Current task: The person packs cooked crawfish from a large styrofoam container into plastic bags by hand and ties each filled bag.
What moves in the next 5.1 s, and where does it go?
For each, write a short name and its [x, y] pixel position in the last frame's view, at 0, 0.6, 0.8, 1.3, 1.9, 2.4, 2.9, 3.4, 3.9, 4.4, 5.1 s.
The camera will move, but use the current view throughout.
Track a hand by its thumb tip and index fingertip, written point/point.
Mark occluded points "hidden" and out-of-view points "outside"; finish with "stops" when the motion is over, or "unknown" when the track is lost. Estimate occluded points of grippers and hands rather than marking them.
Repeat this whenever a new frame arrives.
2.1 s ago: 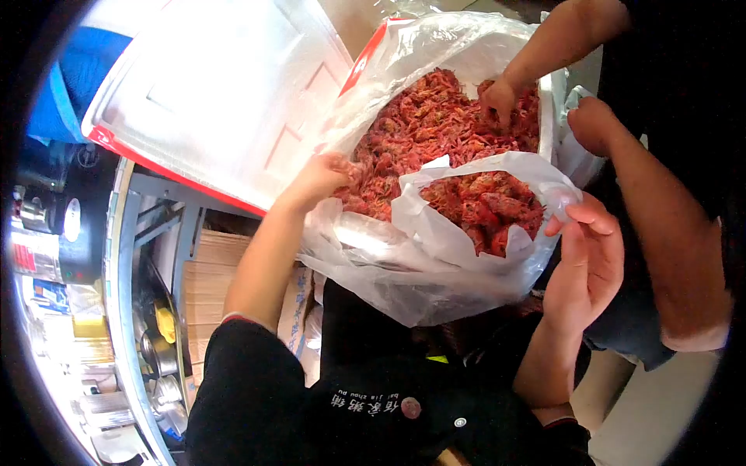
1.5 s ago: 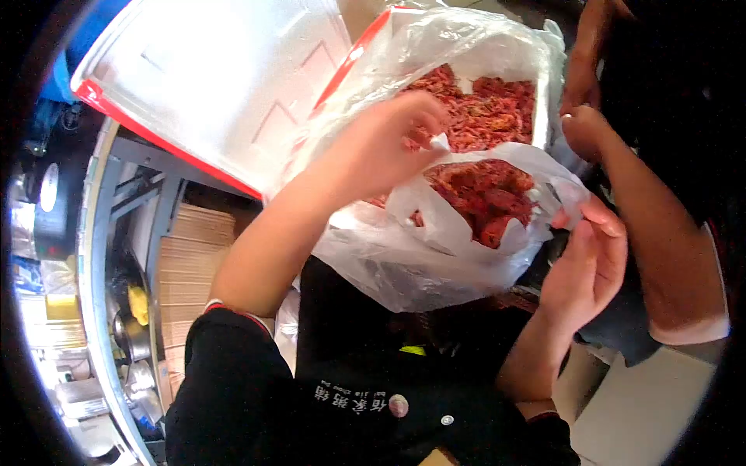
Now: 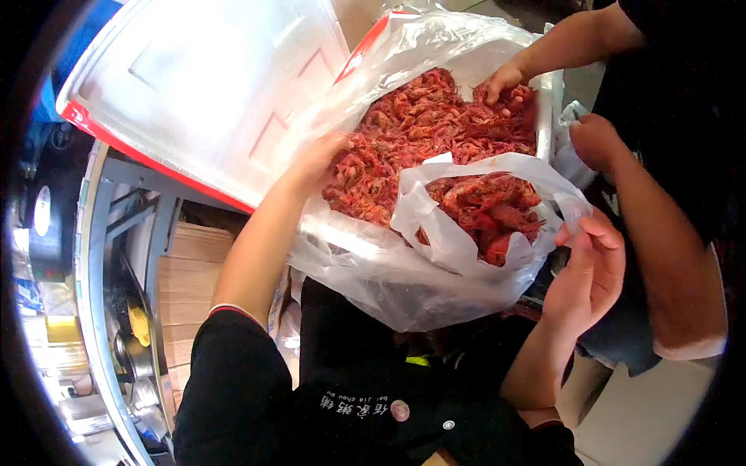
white plastic bag of crawfish: [483, 221] [519, 225] [483, 224] [471, 210] [470, 209] [478, 209] [524, 230] [522, 218] [479, 215] [484, 210] [508, 248]
left hand: [350, 142]/[355, 142] [488, 191]/[484, 164] [374, 150]/[369, 142] [377, 160]/[395, 141] [352, 171]/[352, 150] [352, 183]/[363, 162] [513, 203]/[520, 148] [505, 215]/[512, 187] [366, 159]/[358, 155] [367, 138]/[358, 129] [518, 222]/[532, 180]
right hand: [581, 238]/[582, 221] [591, 243]/[597, 227] [601, 259]/[606, 230] [594, 242]/[599, 216] [586, 239]/[586, 215] [585, 237]/[585, 215] [609, 256]/[600, 223] [624, 270]/[617, 227] [623, 273]/[616, 227] [620, 262]/[609, 222] [623, 238]/[603, 204]

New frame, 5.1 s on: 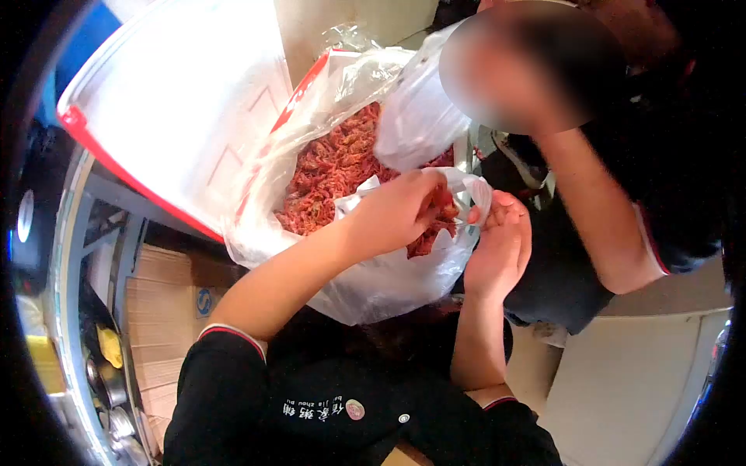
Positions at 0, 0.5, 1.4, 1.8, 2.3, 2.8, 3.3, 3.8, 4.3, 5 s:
white plastic bag of crawfish: [425, 233] [389, 255] [356, 277] [374, 288] [358, 238] [355, 241] [350, 249] [361, 241] [308, 320] [182, 419]
left hand: [433, 216]/[441, 184] [330, 227]/[344, 216] [323, 202]/[327, 167] [397, 232]/[442, 166] [337, 227]/[318, 225] [347, 216]/[353, 237] [371, 234]/[390, 206] [341, 249]/[326, 238] [343, 211]/[339, 224] [183, 335]/[176, 347]
right hand: [515, 210]/[497, 191] [430, 215]/[447, 194] [444, 240]/[421, 212] [412, 220]/[425, 169] [408, 205]/[420, 222] [410, 194]/[397, 204] [383, 225]/[379, 215] [417, 223]/[434, 219] [379, 216]/[413, 226] [175, 350]/[166, 328]

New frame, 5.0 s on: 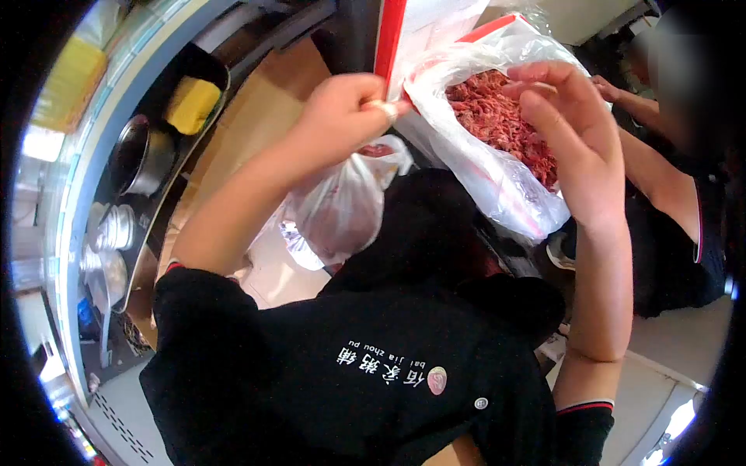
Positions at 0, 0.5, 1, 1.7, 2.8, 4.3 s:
white plastic bag of crawfish: [340, 204] [371, 167] [367, 158] [374, 164] stops
large clear plastic liner bag: [484, 175] [484, 175] [477, 170] [499, 153] [481, 151] [509, 122]
left hand: [407, 110]/[367, 122] [359, 145]/[354, 146] [404, 151]/[402, 156] [448, 158]/[477, 122] [453, 101]/[454, 100] [493, 90]/[502, 87]
right hand: [527, 95]/[522, 75] [525, 182]/[527, 172] [552, 208]/[554, 199] [571, 183]/[571, 174] [530, 199]/[529, 202] [536, 162]/[538, 157]

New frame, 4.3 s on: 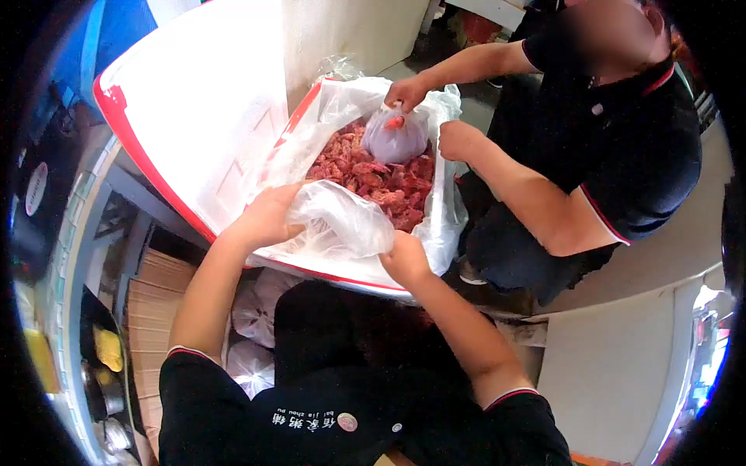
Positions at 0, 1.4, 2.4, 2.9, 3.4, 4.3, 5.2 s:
large clear plastic liner bag: [338, 221] [319, 262] [327, 285] [334, 279] [272, 249] stops
left hand: [294, 217]/[304, 204] [237, 226]/[250, 226] [241, 244]/[246, 247] [234, 226]/[251, 223] [253, 262]/[253, 250] [366, 247]/[367, 234] [320, 222]/[325, 236]
right hand: [377, 247]/[379, 240] [396, 330]/[407, 312] [381, 339]/[376, 317] [402, 345]/[402, 329] [421, 235]/[440, 214] [378, 271]/[391, 240] [448, 245]/[441, 238]

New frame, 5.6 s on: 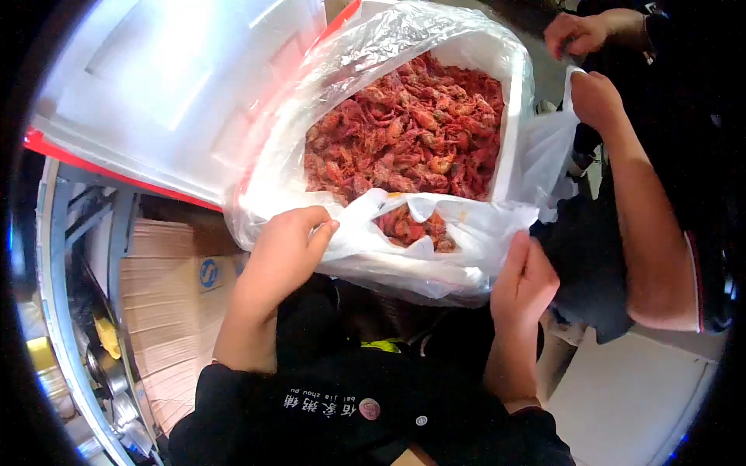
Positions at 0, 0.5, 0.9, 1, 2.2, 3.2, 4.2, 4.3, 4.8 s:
white plastic bag: [425, 231] [394, 213] [339, 204] [328, 200] [333, 204] [346, 210] [334, 211] [367, 213] [372, 215]
left hand: [333, 229]/[325, 226] [343, 228]/[347, 206] [327, 219]/[329, 176] [327, 219]/[325, 164] [338, 247]/[342, 201] [358, 286]/[374, 246] [330, 250]/[340, 211] [318, 244]/[329, 208] [327, 251]/[340, 217]
right hand: [514, 240]/[511, 242] [415, 106]/[422, 89] [384, 95]/[392, 85] [365, 100]/[376, 86] [393, 136]/[394, 121] [403, 163]/[402, 146] [379, 243]/[371, 235] [384, 248]/[372, 238] [425, 222]/[419, 194]

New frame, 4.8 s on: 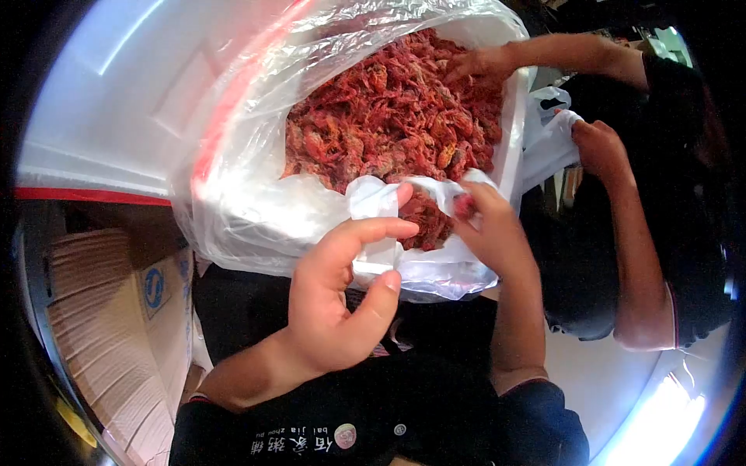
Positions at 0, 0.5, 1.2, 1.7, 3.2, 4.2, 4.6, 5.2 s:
white plastic bag: [414, 216] [427, 233] [416, 232] [409, 241] [381, 226] [387, 237] [389, 234] [378, 217]
left hand: [392, 283]/[407, 230] [440, 364]/[481, 314] [407, 312]/[429, 259] [438, 385]/[471, 330] [390, 304]/[400, 209] [399, 281]/[402, 237] [412, 303]/[424, 255] [416, 298]/[430, 259]
right hand: [452, 219]/[452, 187] [446, 157]/[450, 131] [441, 132]/[434, 114] [461, 244]/[461, 212] [418, 246]/[415, 207] [512, 175]/[481, 159] [426, 206]/[433, 183] [401, 66]/[405, 63]

